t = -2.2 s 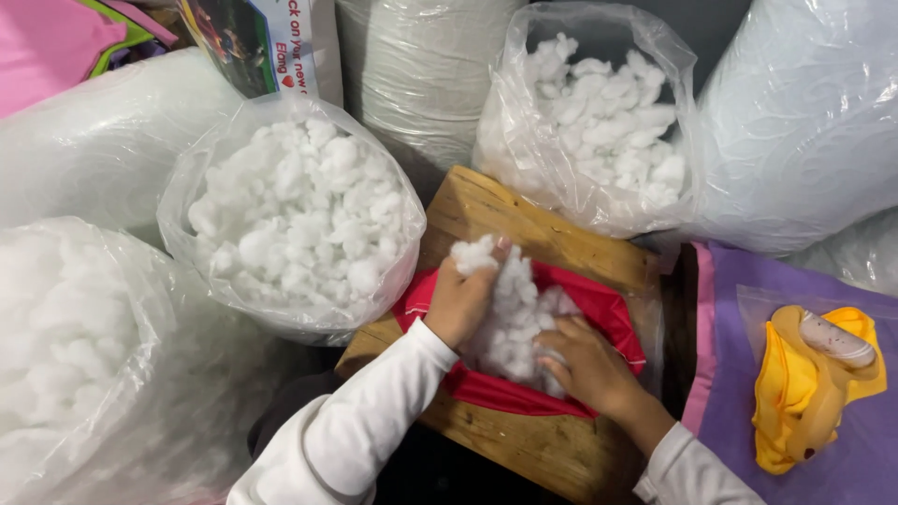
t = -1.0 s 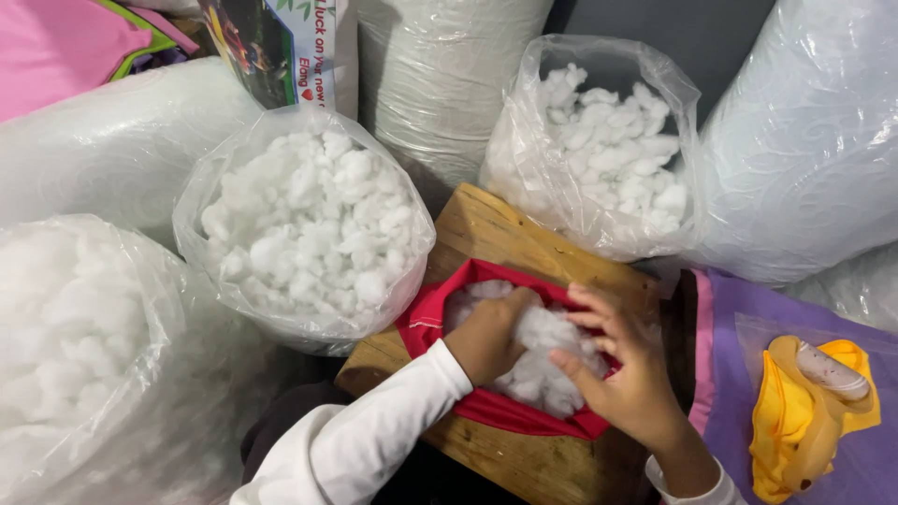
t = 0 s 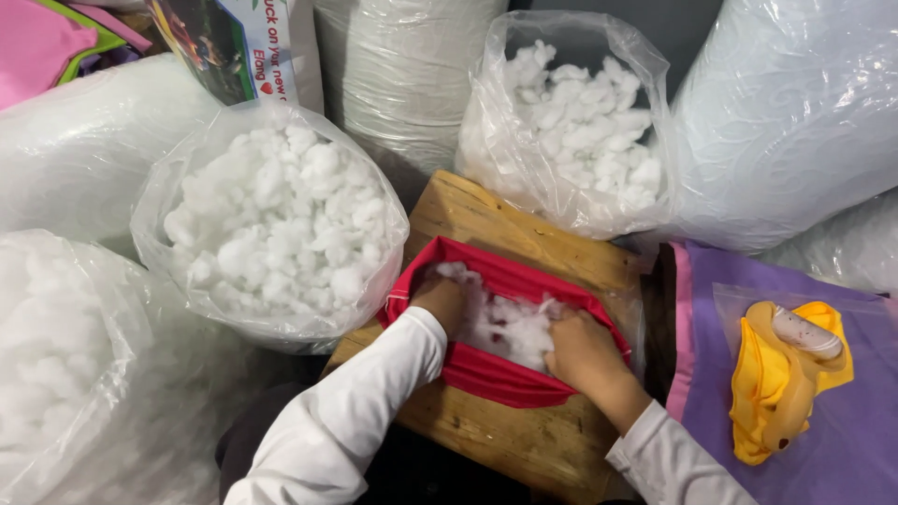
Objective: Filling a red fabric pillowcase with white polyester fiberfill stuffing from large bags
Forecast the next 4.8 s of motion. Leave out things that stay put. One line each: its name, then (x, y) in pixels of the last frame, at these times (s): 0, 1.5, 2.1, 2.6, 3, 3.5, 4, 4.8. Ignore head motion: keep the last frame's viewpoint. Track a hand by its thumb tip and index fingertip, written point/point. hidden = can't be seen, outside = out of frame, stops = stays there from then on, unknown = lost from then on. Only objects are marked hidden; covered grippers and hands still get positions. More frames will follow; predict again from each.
handful of white fiberfill: hidden hidden hidden hidden hidden (321, 246) (295, 205) (491, 277)
left hand: (475, 315)/(476, 291) (392, 284)/(374, 283) (447, 277)/(425, 271) (414, 322)/(433, 258) (296, 307)/(247, 210) (314, 277)/(310, 244) (317, 243)/(240, 129) (472, 288)/(475, 246)
right hand: (549, 356)/(552, 339) (637, 339)/(641, 365) (632, 322)/(638, 322) (578, 352)/(558, 291) (314, 274)/(291, 235) (342, 260)/(319, 238) (306, 200)/(296, 192) (521, 326)/(527, 261)

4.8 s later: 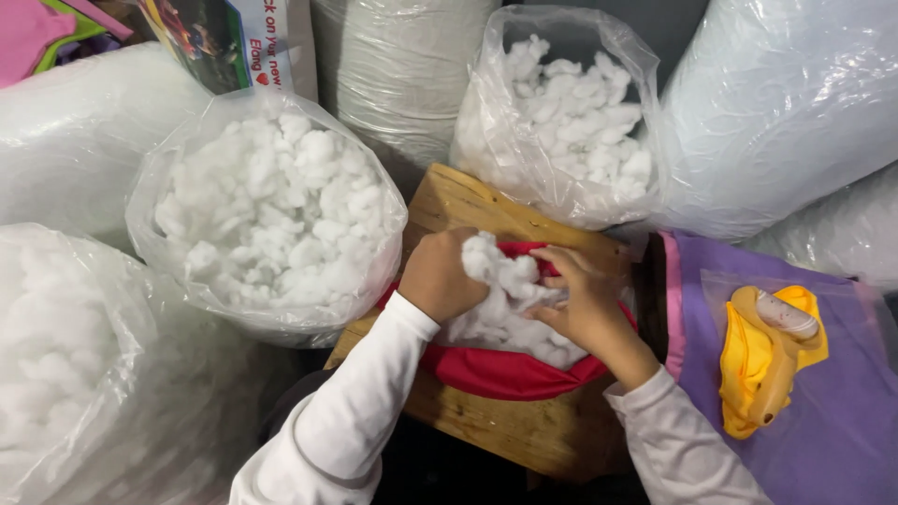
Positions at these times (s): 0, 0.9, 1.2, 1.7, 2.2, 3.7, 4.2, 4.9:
handful of white fiberfill: (498, 268) (517, 269) (467, 242) (521, 279) (481, 252) (437, 241) (458, 241) (481, 232)
left hand: (480, 280)/(481, 239) (519, 281)/(522, 253) (482, 247)/(480, 224) (506, 266)/(497, 231) (503, 278)/(497, 237) (439, 249)/(458, 241) (469, 254)/(473, 241) (501, 244)/(503, 228)
right hand: (527, 316)/(532, 252) (573, 304)/(582, 299) (577, 335)/(566, 305) (545, 311)/(553, 302) (527, 336)/(517, 314) (534, 302)/(521, 285) (452, 344)/(443, 341) (537, 271)/(546, 268)

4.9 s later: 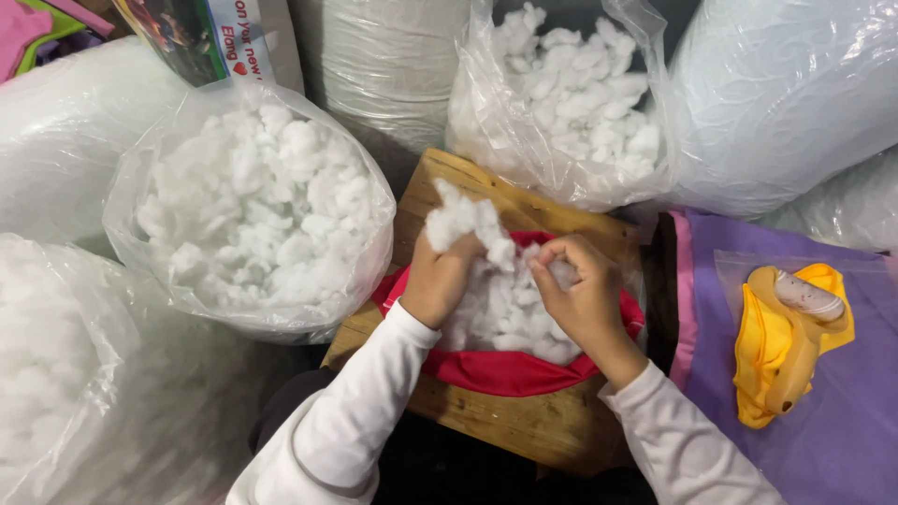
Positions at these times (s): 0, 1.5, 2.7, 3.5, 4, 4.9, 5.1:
handful of white fiberfill: (467, 226) (474, 282) (550, 287) hidden hidden hidden hidden
left hand: (488, 238)/(492, 220) (483, 302)/(489, 269) (536, 286)/(543, 284) (453, 291)/(458, 295) (507, 332)/(511, 312) (461, 318)/(457, 303) (426, 307)/(426, 303)
right hand: (530, 264)/(539, 261) (560, 308)/(573, 303) (563, 290)/(559, 288) (544, 332)/(538, 318) (527, 340)/(524, 320) (486, 334)/(482, 329) (513, 352)/(498, 332)

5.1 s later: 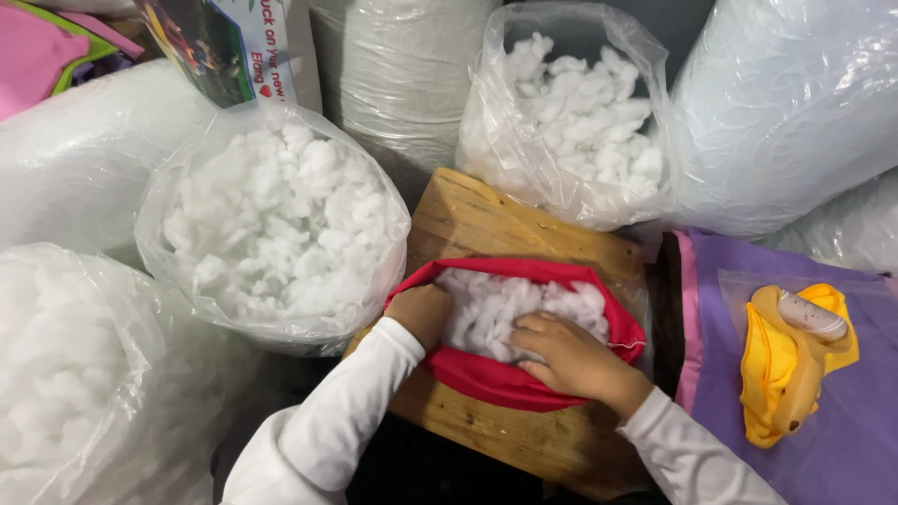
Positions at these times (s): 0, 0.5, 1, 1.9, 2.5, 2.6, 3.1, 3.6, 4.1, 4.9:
red fabric pillowcase: (515, 331) (513, 328) (541, 315) (513, 331) stops
handful of white fiberfill: hidden hidden hidden hidden (333, 211) (337, 216) (534, 278) (519, 268) (489, 243) (505, 245)
left hand: (435, 317)/(435, 314) (422, 276)/(410, 268) (387, 260)/(411, 241) (309, 250)/(289, 210) (343, 259)/(292, 171) (363, 264)/(313, 162) (560, 331)/(551, 230) (521, 247)/(504, 258) (504, 254)/(509, 231) (529, 241)/(510, 217)
right hand: (522, 363)/(507, 343) (622, 313)/(640, 302) (701, 329)/(708, 327) (359, 243)/(288, 198) (353, 224)/(341, 211) (341, 229)/(337, 215) (526, 318)/(536, 270) (539, 336)/(553, 289) (530, 313)/(534, 304) (527, 316)/(526, 293)

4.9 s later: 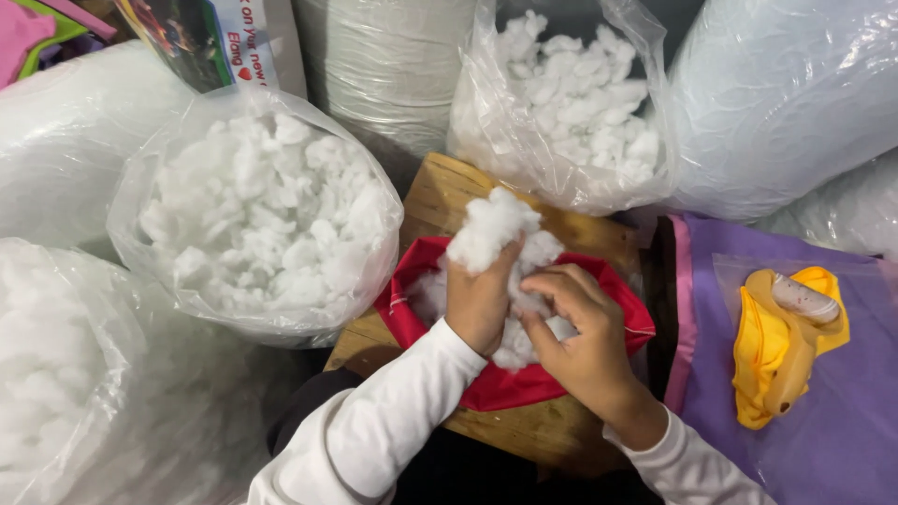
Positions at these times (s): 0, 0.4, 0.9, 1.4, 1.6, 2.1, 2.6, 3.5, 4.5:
handful of white fiberfill: (500, 234) (453, 221) (552, 275) (481, 239) (536, 288) (442, 226) (546, 290) (524, 277) hidden
left hand: (525, 229)/(505, 205) (479, 208)/(454, 187) (542, 289)/(567, 271) (483, 243)/(505, 236) (534, 312)/(550, 289) (446, 234)/(464, 216) (512, 300)/(509, 277) (540, 280)/(550, 297) (409, 281)/(425, 282)
right hand: (524, 308)/(522, 284) (578, 344)/(560, 306) (576, 302)/(578, 275) (564, 305)/(556, 288) (560, 298)/(561, 285) (529, 321)/(516, 308) (547, 315)/(556, 260) (540, 293)/(542, 275) (634, 312)/(647, 301)

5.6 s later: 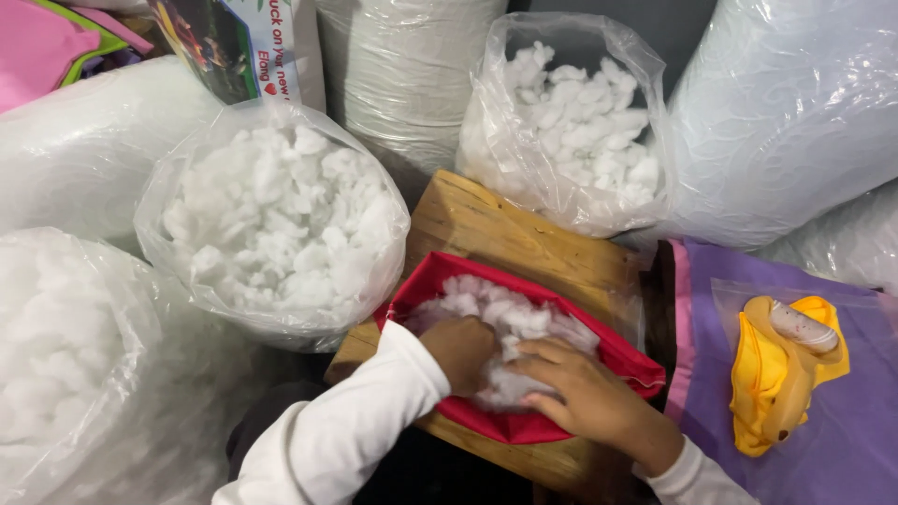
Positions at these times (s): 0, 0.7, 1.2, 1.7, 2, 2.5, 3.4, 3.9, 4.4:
handful of white fiberfill: hidden hidden hidden hidden hidden (329, 252) (331, 187) (532, 243) (529, 258)
left hand: (483, 372)/(493, 361) (479, 318)/(485, 318) (485, 336)/(496, 280) (422, 220)/(418, 194) (296, 268)/(268, 210) (337, 296)/(312, 211) (303, 218)/(297, 199) (368, 233)/(342, 169) (554, 248)/(536, 225)
right hand: (522, 400)/(505, 370) (537, 386)/(536, 353) (510, 342)/(514, 282) (478, 279)/(471, 257) (341, 283)/(307, 228) (339, 256)/(325, 238) (315, 184)/(305, 163) (537, 232)/(541, 214) (538, 264)/(530, 228)

